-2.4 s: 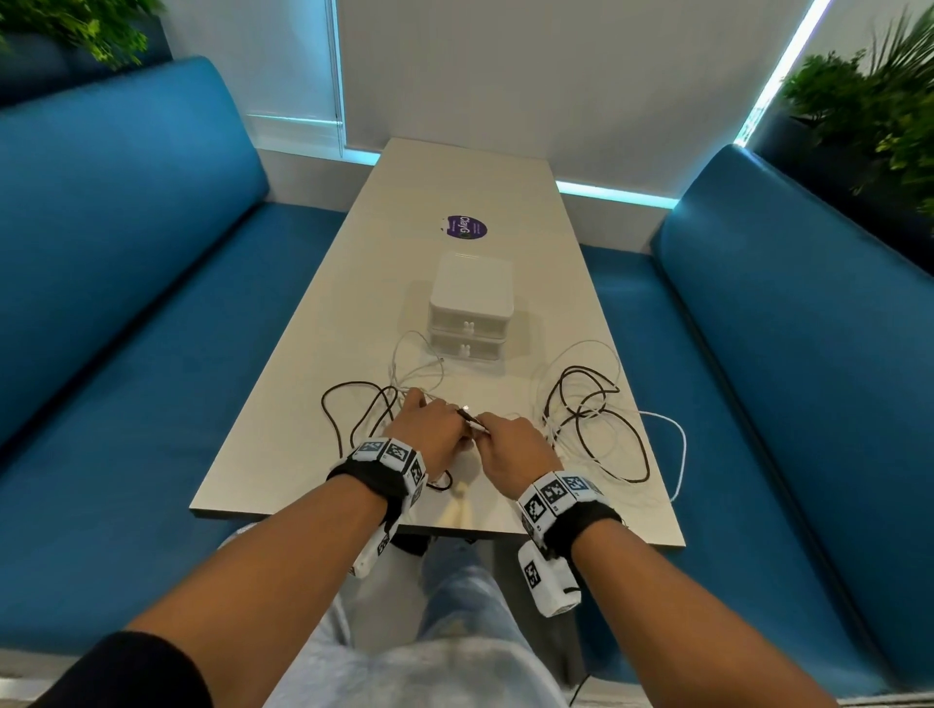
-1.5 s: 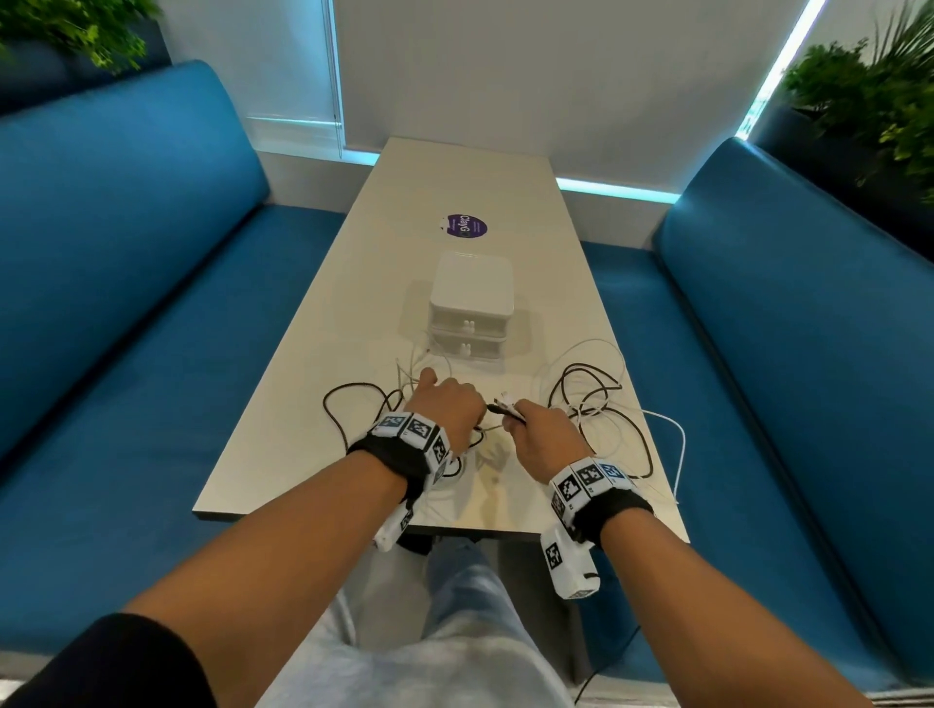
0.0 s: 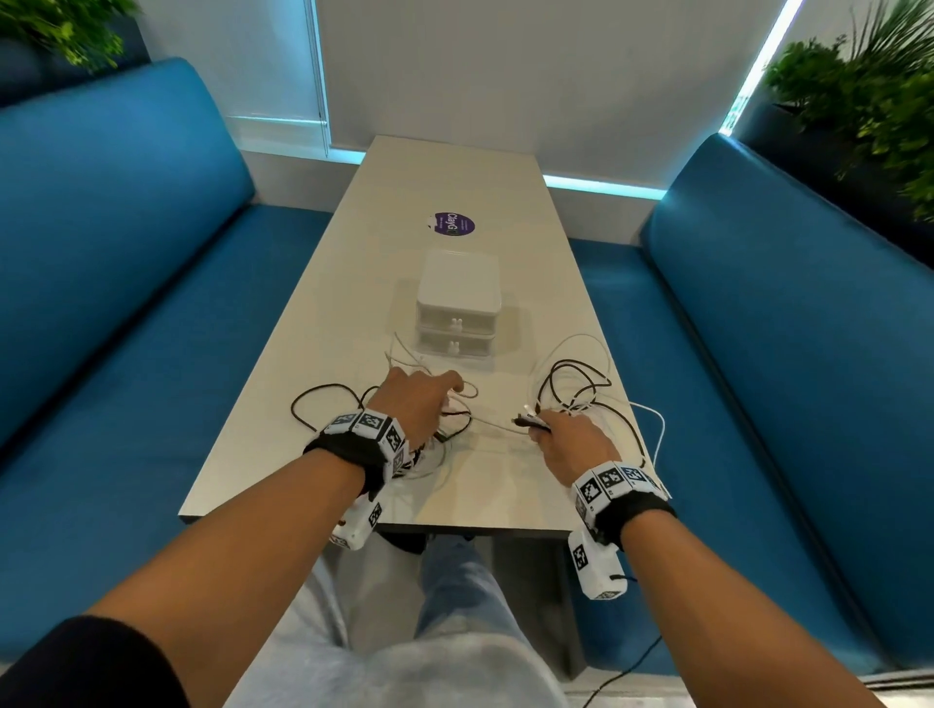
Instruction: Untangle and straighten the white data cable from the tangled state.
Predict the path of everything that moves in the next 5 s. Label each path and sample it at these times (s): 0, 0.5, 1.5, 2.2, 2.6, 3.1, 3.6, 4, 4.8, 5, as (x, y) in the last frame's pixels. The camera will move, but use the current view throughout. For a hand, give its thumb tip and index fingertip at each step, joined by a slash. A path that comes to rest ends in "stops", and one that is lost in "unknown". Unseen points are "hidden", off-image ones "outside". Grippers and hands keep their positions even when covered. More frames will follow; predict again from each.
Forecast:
tangle of white and black cables: (401, 397) (392, 402) (397, 403) (396, 401) (385, 400) (384, 405) stops
black data cable: (328, 397) (328, 397) (328, 397) (293, 403) (299, 404) (323, 403) (343, 407) stops
left hand: (425, 396)/(459, 385) (434, 402)/(448, 401) (409, 452)/(441, 407) (408, 422)/(411, 416) (456, 425)/(437, 436) (482, 416)/(465, 444) (457, 429)/(467, 427) (468, 432)/(476, 425) (451, 441)/(442, 447) (461, 441)/(453, 445)
right hand: (537, 425)/(540, 427) (619, 439)/(611, 442) (500, 447)/(501, 458) (488, 439)/(475, 451) (488, 422)/(477, 432) (492, 422)/(481, 435) (487, 423)/(484, 435) (504, 417)/(507, 423) (462, 423)/(468, 440) (461, 426)/(467, 443)

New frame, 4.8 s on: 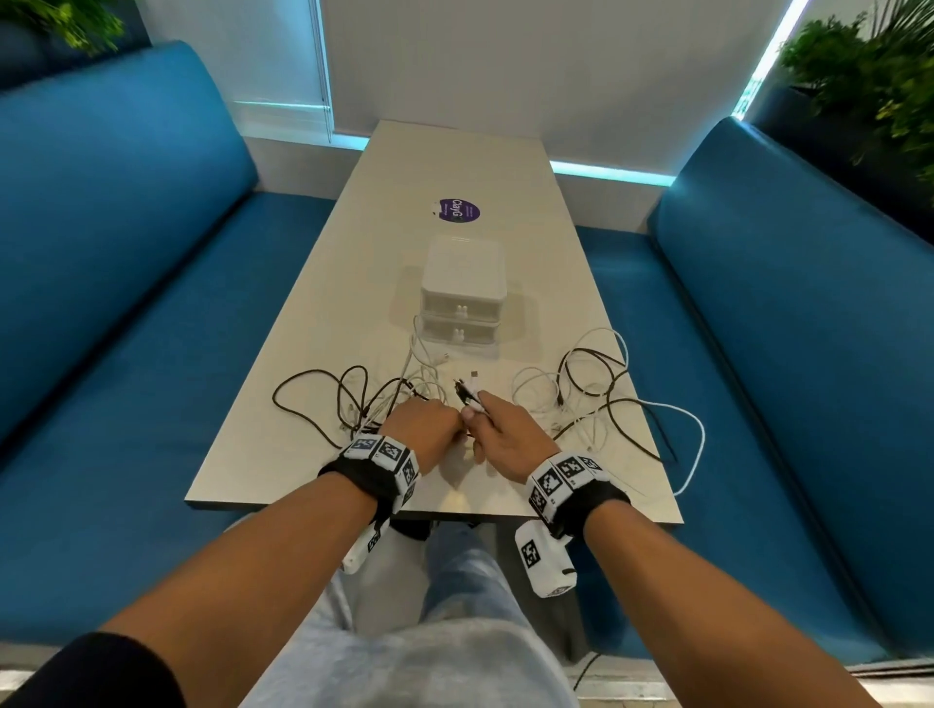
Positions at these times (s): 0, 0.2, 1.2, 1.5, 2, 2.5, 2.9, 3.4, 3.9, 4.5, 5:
tangle of white and black cables: (387, 397) (389, 396) (395, 389) (392, 384) (384, 391) (382, 392) (378, 389) (377, 393) (381, 392) (394, 398) (436, 418)
black data cable: (350, 394) (354, 393) (365, 395) (471, 416) (479, 416) (473, 421) (483, 414) (468, 423) (484, 412) (475, 406) (486, 402)
left hand: (455, 428)/(447, 434) (465, 429)/(457, 432) (466, 416)/(459, 426) (454, 407)/(448, 422) (450, 416)/(449, 428) (460, 414)/(439, 427) (450, 416)/(434, 427) (452, 422)/(437, 426) (452, 412)/(445, 417) (449, 412)/(462, 393) (471, 404)/(455, 403)
right hand: (466, 410)/(472, 427) (465, 413)/(471, 431) (480, 416)/(480, 418) (495, 423)/(504, 421) (506, 409)/(508, 398) (490, 418)/(498, 418) (526, 414)/(527, 400) (484, 423)/(490, 419) (513, 406)/(514, 405) (494, 402)/(499, 410) (515, 398)/(519, 406)

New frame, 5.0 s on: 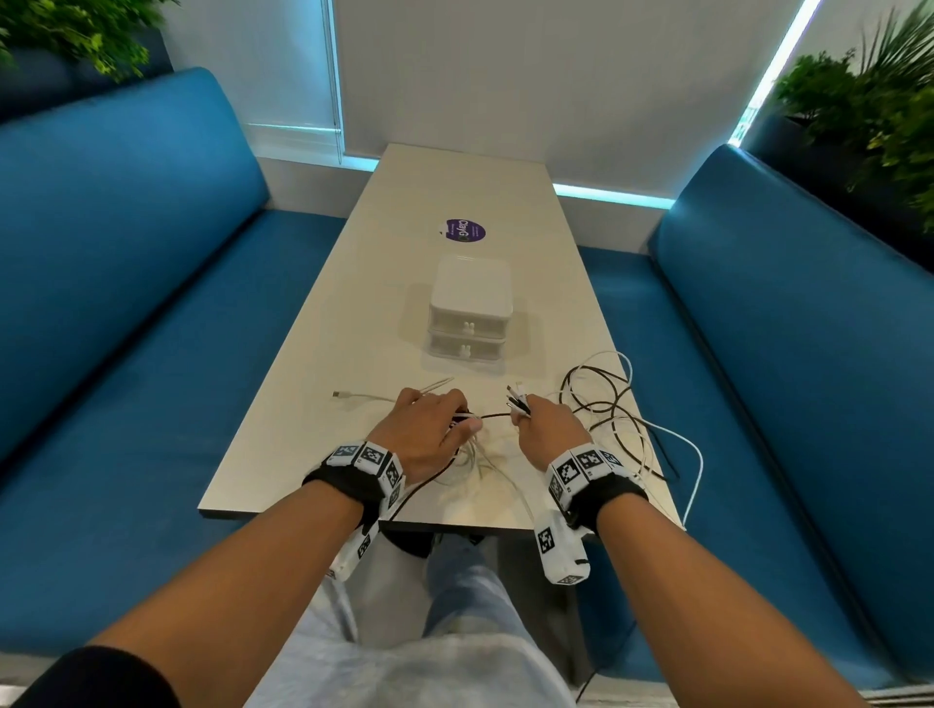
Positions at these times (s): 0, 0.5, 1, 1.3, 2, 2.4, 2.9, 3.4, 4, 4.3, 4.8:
tangle of white and black cables: (445, 431) (458, 433) (457, 426) (458, 426) (429, 412) (406, 411) (460, 423) (461, 436) (457, 445) (454, 446) (449, 440)
black data cable: (493, 416) (489, 416) (491, 412) (502, 413) (493, 411) (497, 406) (512, 411) (511, 421) (511, 426) stops
left hand: (479, 418)/(462, 417) (479, 426)/(472, 416) (477, 440)/(466, 417) (452, 436)/(468, 408) (456, 419)/(470, 419) (446, 431)/(469, 410) (452, 414)/(467, 407) (460, 408)/(468, 420) (459, 428)/(466, 435) (461, 446)/(466, 440) (462, 407)/(461, 414)
right hand: (521, 413)/(525, 421) (509, 411)/(508, 420) (516, 402)/(517, 411) (534, 405)/(535, 415) (519, 404)/(514, 413) (536, 398)/(526, 406) (552, 402)/(553, 410) (547, 410)/(552, 417) (542, 413)/(546, 418) (537, 413)/(543, 420) (533, 418)/(542, 424)

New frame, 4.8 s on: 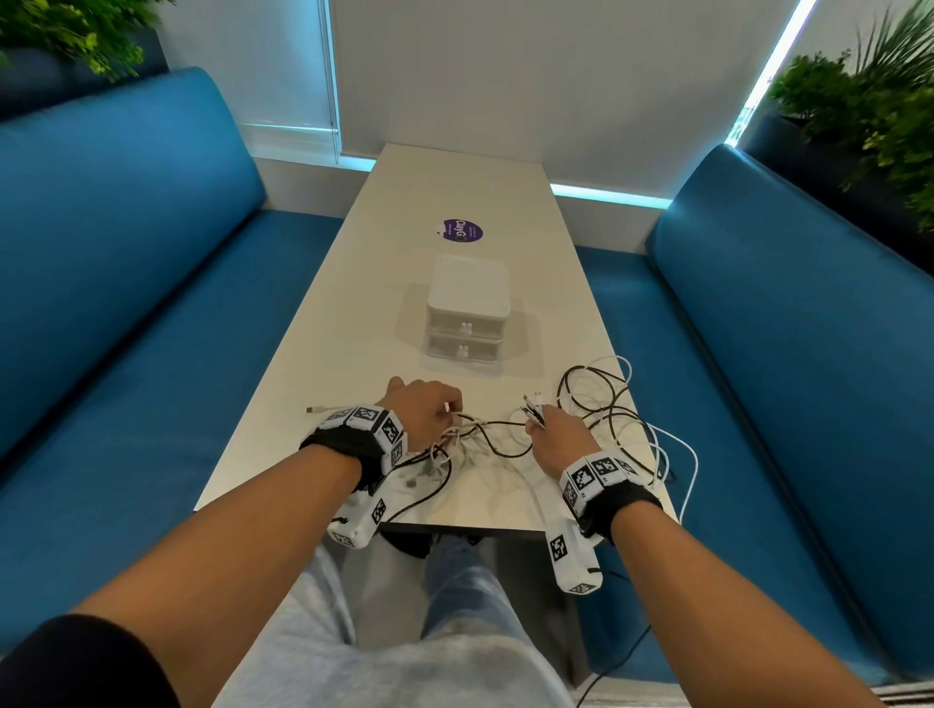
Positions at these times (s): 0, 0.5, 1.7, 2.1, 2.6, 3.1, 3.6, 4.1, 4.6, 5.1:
tangle of white and black cables: (447, 441) (450, 427) (439, 425) (392, 414) (385, 414) (377, 411) (378, 413) (385, 414) (441, 426) (388, 423)
black data cable: (502, 425) (500, 418) (489, 417) (497, 405) (504, 397) (497, 415) (488, 429) (480, 419) (501, 404) (501, 411)
left hand: (460, 408)/(458, 415) (453, 390)/(453, 399) (449, 409)/(436, 416) (458, 425)/(481, 411) (483, 409)/(446, 436) (463, 422)/(451, 428) (467, 431)/(454, 435) (460, 422)/(470, 419) (468, 435)/(446, 431) (457, 425)/(485, 411)
right hand: (531, 418)/(540, 424) (534, 419)/(540, 424) (518, 411)/(527, 416) (516, 399)/(521, 404) (537, 393)/(539, 400) (541, 413)/(542, 414) (502, 410)/(509, 418) (497, 414)/(506, 417) (540, 396)/(547, 398) (522, 407)/(529, 408)

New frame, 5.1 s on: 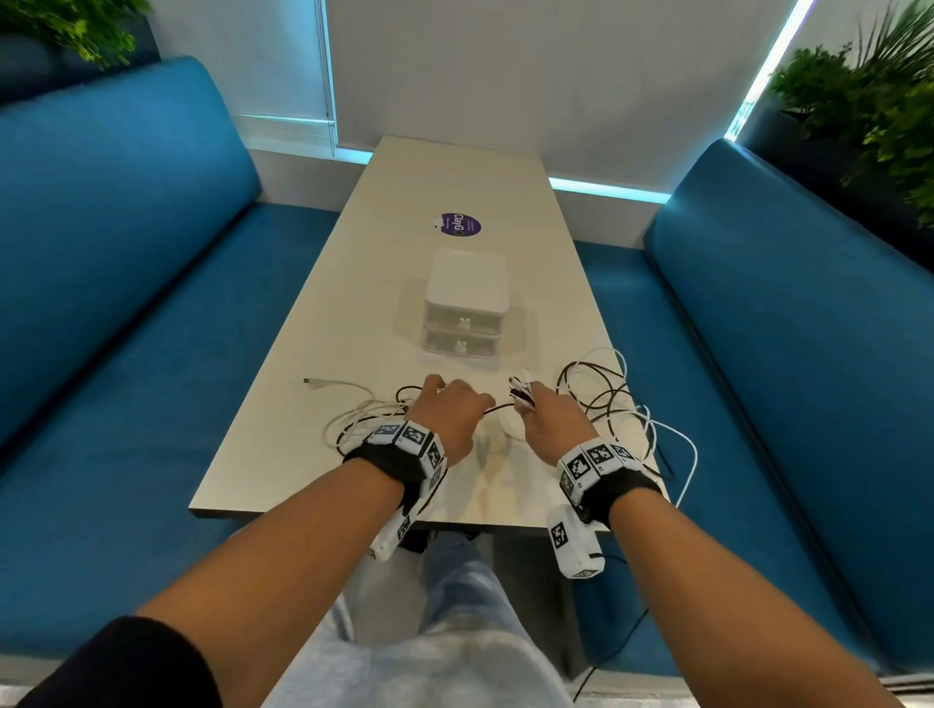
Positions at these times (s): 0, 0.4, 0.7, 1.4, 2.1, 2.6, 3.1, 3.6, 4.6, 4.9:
tangle of white and black cables: (385, 419) (359, 427) (354, 428) (349, 428) (355, 428) (357, 428) (345, 422) (358, 418) (358, 418) (350, 412)
black data cable: (499, 407) (503, 419) (482, 420) (489, 416) (526, 391) (540, 389) (588, 397) (590, 399) (565, 414) (574, 409)
left hand: (456, 422)/(484, 407) (451, 410)/(448, 422) (460, 417)/(452, 423) (446, 415)/(444, 418) (463, 415)/(461, 425) (461, 415)/(468, 414) (463, 413)/(471, 392) (507, 432)/(500, 422) (460, 440)/(490, 411) (421, 479)/(443, 473)
right hand: (520, 403)/(527, 404) (562, 406)/(567, 416) (509, 407)/(506, 381) (542, 415)/(544, 426) (489, 433)/(480, 438) (505, 418)/(509, 422) (538, 417)/(540, 414) (500, 436)/(510, 438) (498, 442)/(501, 450) (498, 437)/(506, 444)

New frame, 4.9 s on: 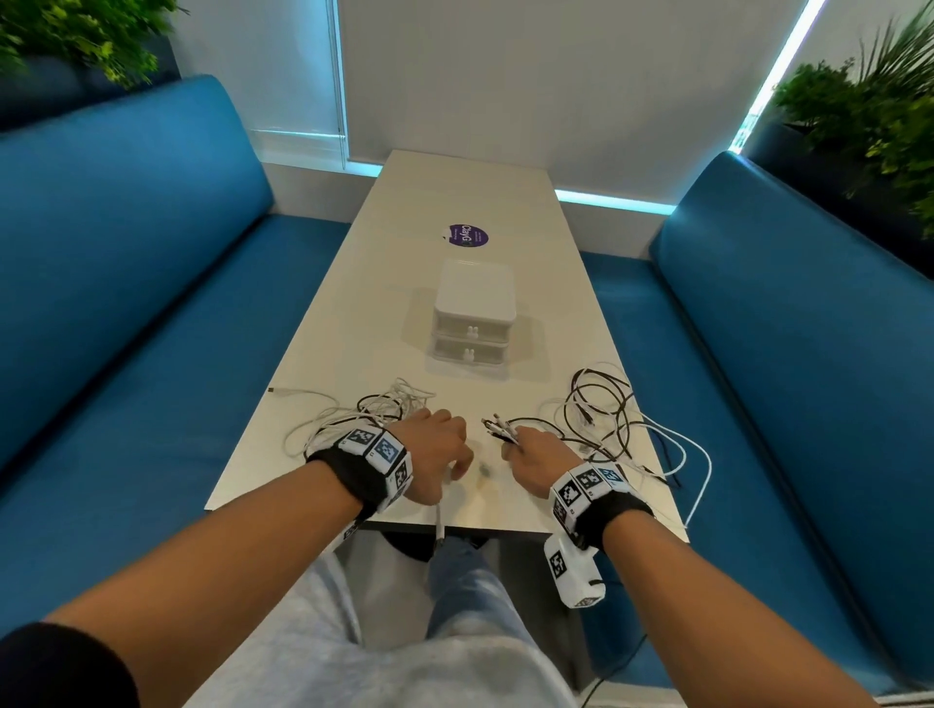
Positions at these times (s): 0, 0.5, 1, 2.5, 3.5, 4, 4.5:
tangle of white and black cables: (362, 418) (359, 420) (363, 424) (367, 426) (380, 425) (392, 438) (399, 442)
black data cable: (581, 416) (591, 415) (595, 416) (586, 410) (587, 410) (597, 396) (583, 406)
left hand: (430, 484)/(452, 478) (453, 451)/(465, 446) (480, 455)/(484, 469) (481, 431)/(475, 432) (482, 429)/(480, 439) (442, 413)/(444, 421) (471, 411)/(465, 417)
right hand: (506, 443)/(513, 451) (516, 416)/(511, 435) (521, 424)/(527, 428) (489, 428)/(485, 443) (494, 431)/(496, 440) (583, 425)/(584, 431) (489, 420)/(494, 427)

